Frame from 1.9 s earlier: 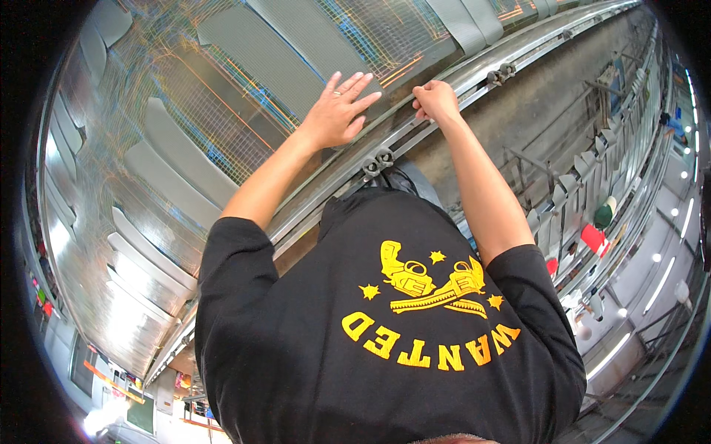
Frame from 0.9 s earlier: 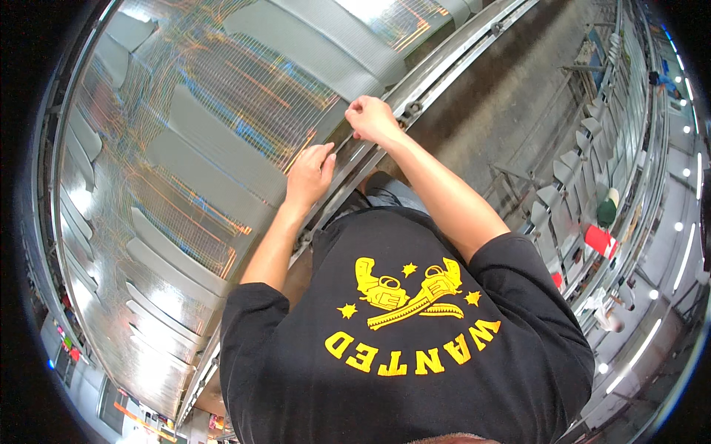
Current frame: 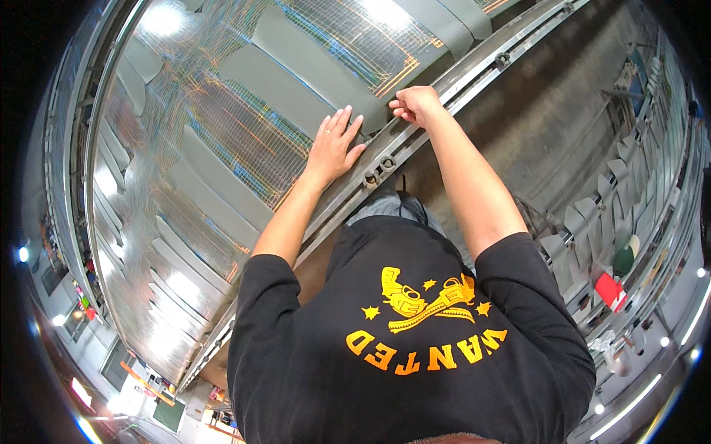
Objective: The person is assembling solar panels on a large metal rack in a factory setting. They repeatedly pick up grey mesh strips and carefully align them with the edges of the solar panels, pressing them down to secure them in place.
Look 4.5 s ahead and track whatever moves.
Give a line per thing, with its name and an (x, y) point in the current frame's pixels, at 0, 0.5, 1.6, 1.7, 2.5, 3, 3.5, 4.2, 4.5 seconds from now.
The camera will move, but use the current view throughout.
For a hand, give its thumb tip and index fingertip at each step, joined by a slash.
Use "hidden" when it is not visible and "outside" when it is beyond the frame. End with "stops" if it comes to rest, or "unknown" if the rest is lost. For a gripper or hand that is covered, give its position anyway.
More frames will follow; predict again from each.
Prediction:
left hand: (363, 145)/(361, 116) (364, 148)/(362, 116) (364, 143)/(379, 129) (364, 144)/(380, 128) (452, 67)/(459, 37) (464, 52)/(468, 36) (468, 47)/(467, 31) (466, 50)/(478, 42) (464, 52)/(474, 47)
right hand: (398, 92)/(395, 96) (404, 101)/(402, 103) (415, 108)/(418, 117) (414, 108)/(417, 117) (508, 22)/(503, 27) (485, 24)/(481, 31) (493, 35)/(496, 41) (502, 36)/(505, 41) (498, 38)/(502, 43)

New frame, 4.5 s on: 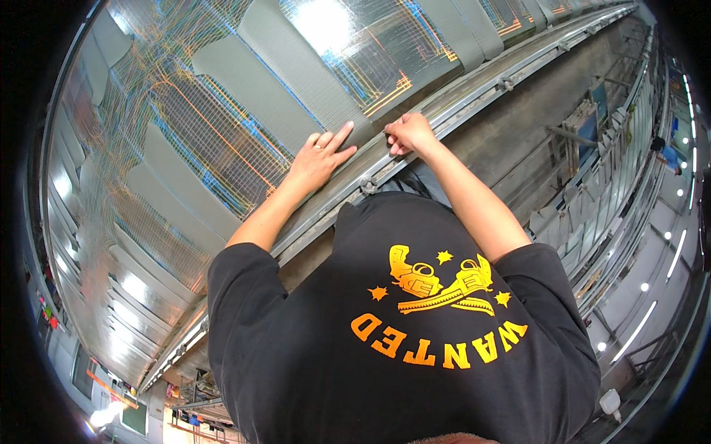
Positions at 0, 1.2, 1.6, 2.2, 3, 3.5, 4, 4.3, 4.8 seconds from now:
left hand: (336, 159)/(350, 148) (478, 59)/(482, 44) (479, 55)/(475, 32) (483, 61)/(489, 41) (489, 80)/(466, 74) (476, 73)/(465, 73) (522, 44)/(512, 37) (533, 42)/(524, 39) (538, 41)/(531, 42)
right hand: (387, 128)/(390, 134) (487, 41)/(482, 47) (489, 50)/(487, 54) (499, 59)/(498, 64) (499, 57)/(497, 63) (505, 45)/(502, 51) (556, 24)/(553, 17) (552, 26)/(549, 19) (558, 29)/(559, 28)

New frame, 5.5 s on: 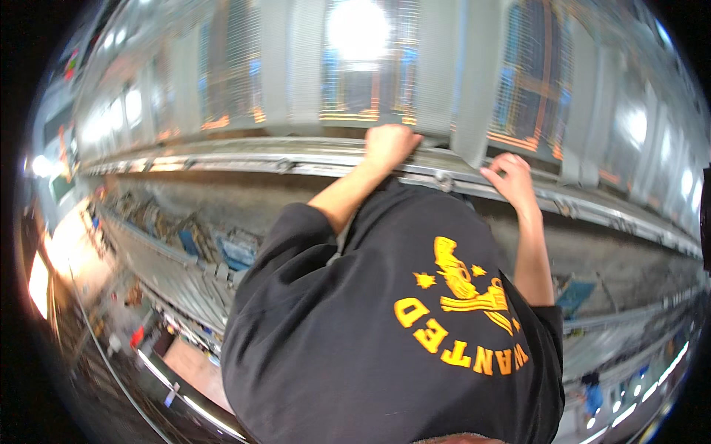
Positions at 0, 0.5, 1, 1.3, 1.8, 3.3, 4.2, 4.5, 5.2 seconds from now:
grey mesh strip: (435, 67) (442, 71) (443, 53) (443, 53) (443, 53) hidden hidden hidden hidden
grey mesh strip: (479, 78) (479, 78) (494, 73) (499, 67) (493, 70) hidden hidden hidden hidden
left hand: (421, 140)/(403, 142) (422, 137)/(413, 135) (460, 154)/(456, 147) (489, 161)/(484, 152) (524, 163)/(513, 159) (559, 182)/(549, 174) (589, 183)/(578, 182) (637, 213)/(631, 206) (634, 213)/(627, 209)
right hand: (484, 173)/(495, 173) (485, 152)/(494, 158) (517, 166)/(526, 158) (583, 185)/(585, 176) (567, 183)/(568, 178) (638, 210)/(638, 207) (637, 215)/(637, 215) stops

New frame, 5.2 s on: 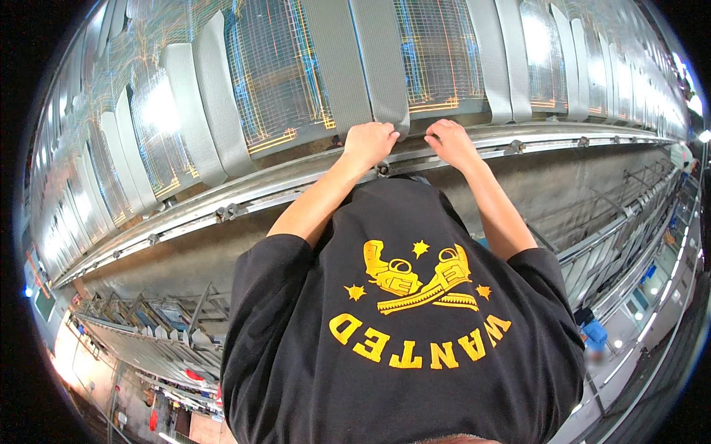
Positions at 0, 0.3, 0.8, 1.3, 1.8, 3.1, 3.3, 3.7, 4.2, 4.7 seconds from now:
left hand: (400, 134)/(387, 136) (406, 131)/(395, 133) (396, 144)/(389, 136) (456, 126)/(444, 118) (478, 129)/(468, 123) (483, 127)/(472, 115) (484, 123)/(468, 116) (486, 125)/(472, 122) (524, 126)/(507, 122) (555, 126)/(545, 117)
right hand: (429, 139)/(430, 134) (427, 138)/(429, 133) (432, 134)/(434, 127) (508, 117)/(507, 109) (496, 118)/(489, 107) (505, 125)/(503, 118) (509, 123)/(507, 118) (536, 119)/(536, 114) (570, 122)/(570, 112) (566, 128)/(561, 115)

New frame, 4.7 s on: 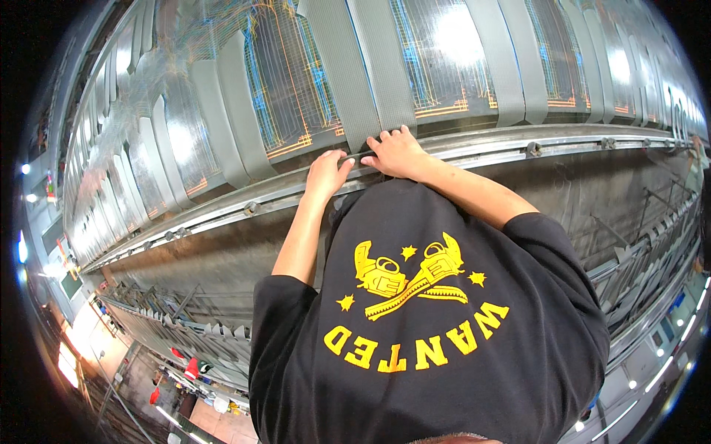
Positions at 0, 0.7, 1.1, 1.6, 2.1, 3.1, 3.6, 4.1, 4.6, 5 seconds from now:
left hand: (351, 163)/(343, 154) (349, 158)/(339, 158) (356, 149)/(351, 148) (445, 137)/(437, 131) (496, 139)/(484, 129) (544, 124)/(536, 118) (581, 127)/(573, 119) (581, 125)/(575, 121) (606, 128)/(601, 118) (626, 133)/(621, 125)
right hand: (366, 163)/(375, 142) (379, 157)/(391, 146) (446, 140)/(450, 127) (510, 129)/(517, 116) (501, 135)/(501, 121) (595, 130)/(599, 115) (589, 135)/(587, 118) (595, 129)/(590, 120) (636, 134)/(637, 122) (629, 135)/(627, 120)

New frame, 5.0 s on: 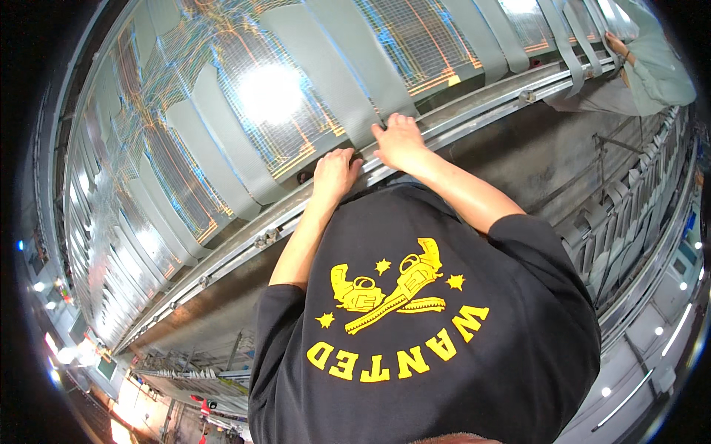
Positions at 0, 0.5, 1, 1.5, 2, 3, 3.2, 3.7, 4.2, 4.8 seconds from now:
left hand: (358, 162)/(350, 153) (359, 152)/(349, 149) (374, 139)/(363, 130) (382, 122)/(373, 118) (421, 105)/(413, 100) (471, 95)/(465, 93) (471, 94)/(465, 92) (469, 93)/(463, 90) stops
right hand: (378, 154)/(377, 126) (374, 148)/(377, 131) (466, 120)/(466, 107) (507, 84)/(502, 76) (527, 85)/(523, 70) (527, 55)/(524, 61) (524, 56)/(522, 61) (517, 56)/(514, 61) (511, 59)/(507, 64) (509, 56)/(506, 60)

